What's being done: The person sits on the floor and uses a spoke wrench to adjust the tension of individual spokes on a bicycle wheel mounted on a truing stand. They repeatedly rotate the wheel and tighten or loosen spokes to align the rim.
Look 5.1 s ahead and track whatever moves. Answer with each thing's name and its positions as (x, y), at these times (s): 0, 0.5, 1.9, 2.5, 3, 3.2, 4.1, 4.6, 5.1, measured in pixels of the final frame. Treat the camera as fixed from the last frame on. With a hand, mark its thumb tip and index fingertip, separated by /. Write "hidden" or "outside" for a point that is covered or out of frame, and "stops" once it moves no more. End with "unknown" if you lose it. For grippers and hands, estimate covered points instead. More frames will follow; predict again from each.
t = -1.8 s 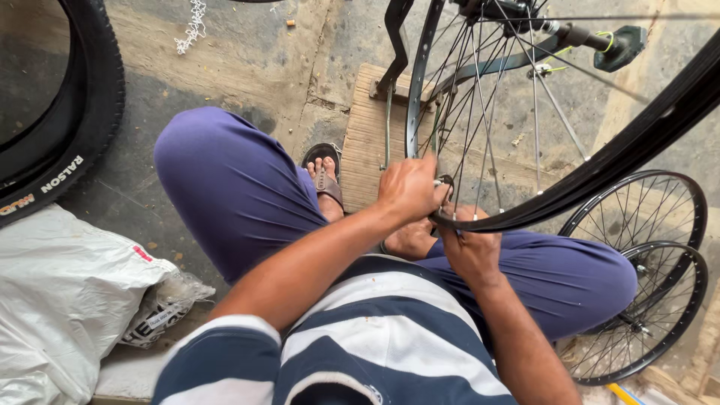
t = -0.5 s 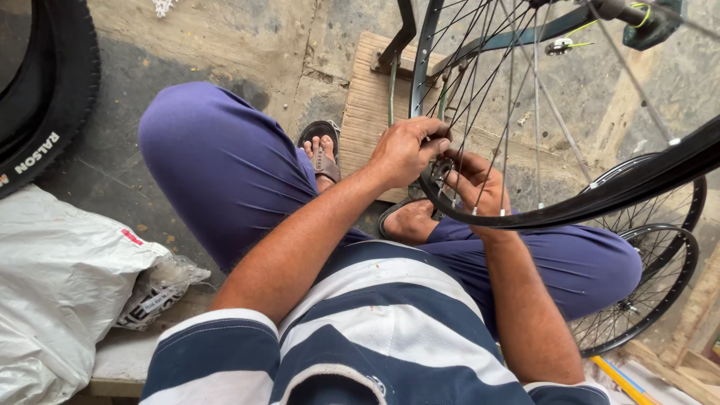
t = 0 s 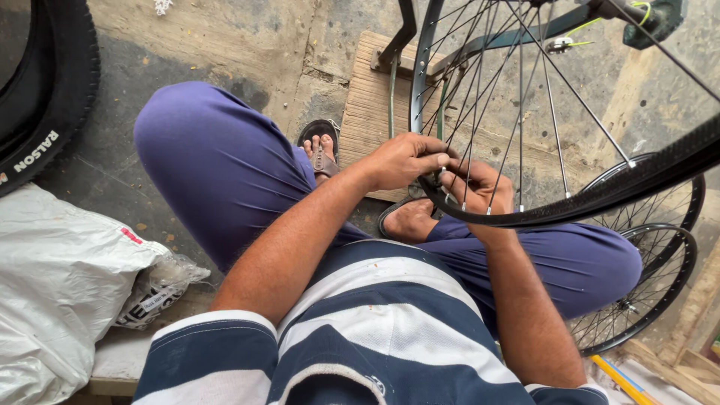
black spoked bicycle wheel: (546, 84) (565, 51) (543, 79) (543, 87) (566, 32) (566, 8) (567, 98) (522, 105) (541, 104)
small round metal spoke wrench: (442, 171) (450, 173) (448, 176) (437, 162) (450, 189) (454, 183) (451, 130) (462, 134) (461, 134)
left hand: (447, 165)/(453, 159) (459, 180)/(450, 161) (438, 125)/(433, 112) (443, 162)/(434, 153) (453, 178)/(455, 173) (454, 183)/(458, 177) (496, 228)/(490, 195) (423, 211)/(431, 192) (444, 226)/(448, 203)
right hand: (449, 178)/(451, 164) (453, 204)/(452, 196) (455, 181)/(454, 160) (441, 184)/(439, 162) (458, 215)/(463, 202) (460, 214)/(463, 199) (445, 126)/(451, 106) (467, 127)/(466, 110) (466, 136)/(468, 114)

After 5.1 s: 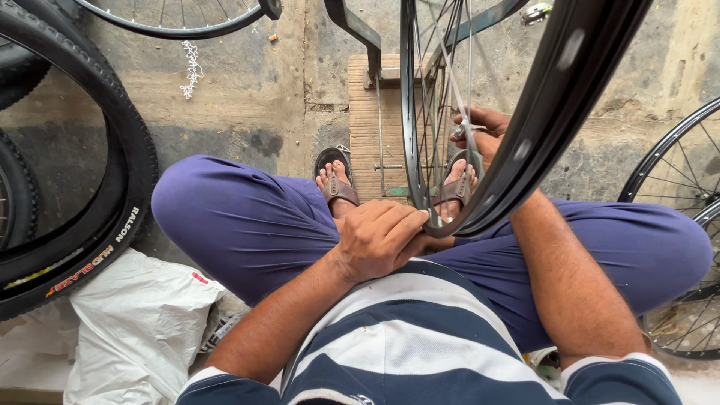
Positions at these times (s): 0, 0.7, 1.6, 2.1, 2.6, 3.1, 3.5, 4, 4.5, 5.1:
black spoked bicycle wheel: (501, 90) (498, 95) (521, 81) (517, 57) (517, 48) (509, 46) (501, 67) (500, 76) (527, 1) (511, 68)
small round metal spoke wrench: (461, 129) (459, 132) (434, 159) (434, 165) (441, 171) (444, 188) (421, 158) (439, 178) (437, 196) (449, 198)
left hand: (429, 237)/(424, 215) (443, 251)/(424, 232) (404, 205)/(412, 186) (433, 144)/(434, 131) (450, 164)/(435, 150) (447, 200)/(450, 188) (426, 161)/(428, 145) (450, 183)/(441, 164) (435, 199)/(456, 188) (445, 198)/(445, 188)
right hand: (466, 131)/(464, 107) (450, 137)/(452, 116) (439, 158)/(432, 143) (435, 164)/(434, 148) (433, 204)/(439, 195) (445, 220)/(449, 211) (449, 224)/(451, 217) (443, 229)/(450, 212) (462, 226)/(462, 213) (454, 226)/(453, 217)

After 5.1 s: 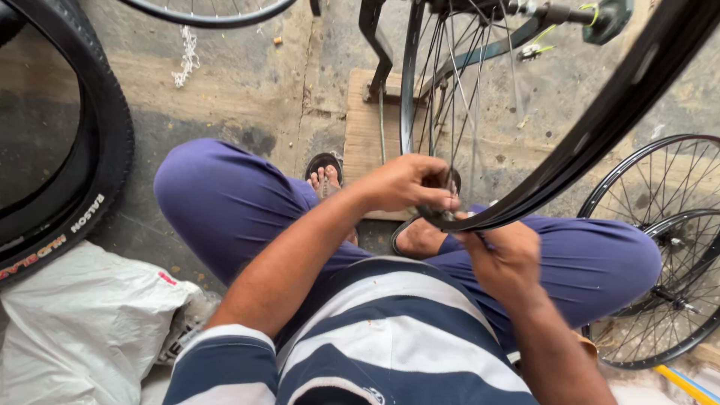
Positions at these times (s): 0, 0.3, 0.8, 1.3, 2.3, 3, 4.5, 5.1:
black spoked bicycle wheel: (523, 90) (520, 88) (516, 94) (516, 86) (510, 101) (525, 72) (494, 109) (504, 107)
small round metal spoke wrench: (451, 202) (450, 196) (435, 188) (455, 198) (441, 187) (438, 180) (421, 170) (418, 170)
left hand: (450, 202)/(446, 194) (455, 199)/(450, 178) (451, 185)/(431, 162) (460, 213)/(465, 203) (447, 190)/(440, 179) (451, 190)/(429, 160) (407, 181)/(412, 149) (422, 246)/(419, 214)
right hand: (461, 226)/(460, 218) (455, 224)/(454, 218) (438, 218)/(438, 214) (471, 227)/(476, 216) (450, 223)/(459, 216) (447, 220)/(450, 214) (411, 178)/(422, 167) (421, 171)/(414, 158)

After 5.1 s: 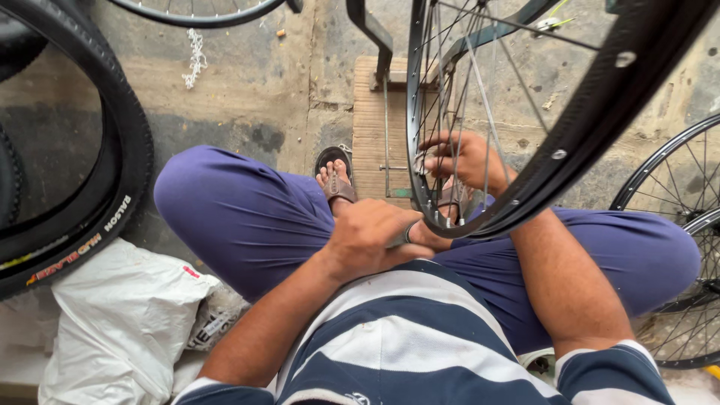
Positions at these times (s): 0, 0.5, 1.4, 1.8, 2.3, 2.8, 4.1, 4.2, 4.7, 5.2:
black spoked bicycle wheel: (518, 90) (520, 100) (521, 89) (506, 97) (507, 98) (511, 94) (535, 70) (533, 69) (526, 53) (517, 77)
small round metal spoke wrench: (425, 162) (423, 166) (426, 158) (419, 163) (420, 170) (424, 181) (435, 169) (438, 167) (442, 182) (446, 196)
left hand: (419, 247)/(416, 214) (419, 226)/(418, 209) (420, 229)/(421, 211) (424, 233)/(425, 212) (427, 236)/(429, 215) (434, 240)/(437, 220) (441, 144)/(437, 135) (442, 160)/(436, 140) (447, 185)/(449, 178) (451, 203)/(465, 184)
right hand: (427, 163)/(421, 150) (421, 171)/(420, 156) (431, 169)/(432, 158) (425, 162)/(415, 152) (420, 176)/(409, 158) (425, 184)/(410, 173) (438, 174)/(432, 152) (442, 176)/(440, 145) (450, 221)/(448, 211) (463, 227)/(464, 215)

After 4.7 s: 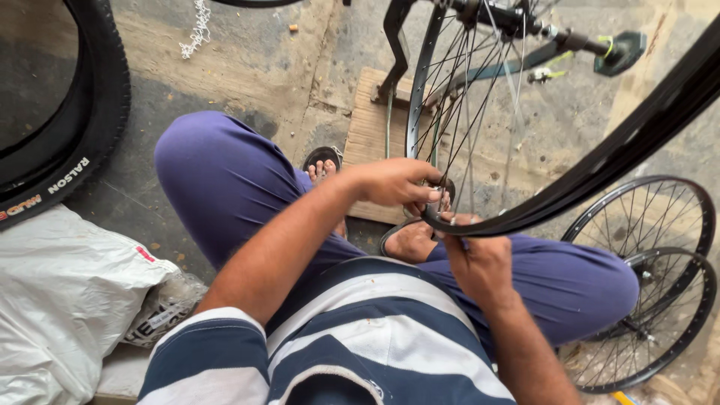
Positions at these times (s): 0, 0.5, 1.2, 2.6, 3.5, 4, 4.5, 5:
black spoked bicycle wheel: (534, 90) (528, 108) (541, 87) (523, 132) (524, 132) (515, 138) (547, 128) (524, 137)
small round metal spoke wrench: (436, 194) (444, 205) (448, 197) (415, 174) (409, 173) (418, 170) (422, 164) (451, 148)
left hand: (442, 197)/(442, 192) (451, 211)/(460, 197) (449, 206)/(443, 193) (425, 244)/(433, 222) (422, 245)/(434, 223) (421, 244)/(432, 223) (465, 262)/(461, 218) (415, 223)/(413, 211)
right hand: (445, 229)/(444, 219) (459, 234)/(462, 223) (451, 231)/(451, 224) (409, 182)/(417, 168) (410, 180)/(409, 166) (402, 179)/(419, 172) (418, 168)/(424, 156) (452, 145)/(457, 141)

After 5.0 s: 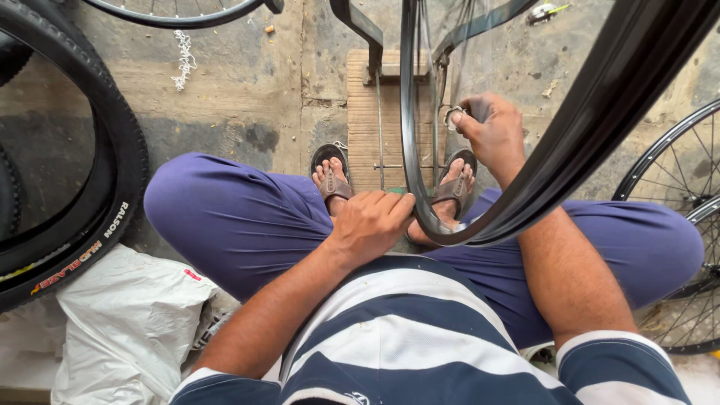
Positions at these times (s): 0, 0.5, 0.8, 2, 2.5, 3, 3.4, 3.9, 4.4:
black spoked bicycle wheel: (523, 96) (515, 102) (527, 97) (523, 64) (518, 40) (533, 38) (537, 53) (534, 61) (527, 63)
small round metal spoke wrench: (454, 117) (468, 126) (457, 140) (432, 160) (436, 180) (440, 167) (454, 137) (445, 169) (442, 173)
left hand: (416, 215)/(410, 204) (417, 222)/(414, 207) (415, 217)/(418, 201) (437, 166)/(434, 145) (447, 185)/(441, 164) (447, 173)/(426, 160) (442, 150)/(436, 143) (438, 145)/(433, 138) (447, 180)/(437, 164)
right hand: (455, 115)/(461, 108) (471, 131)/(465, 122) (461, 140)/(458, 130) (443, 175)/(447, 151) (443, 217)/(450, 203) (451, 200)/(452, 178) (452, 153)/(455, 137) (445, 173)/(446, 156) (440, 205)/(439, 193)

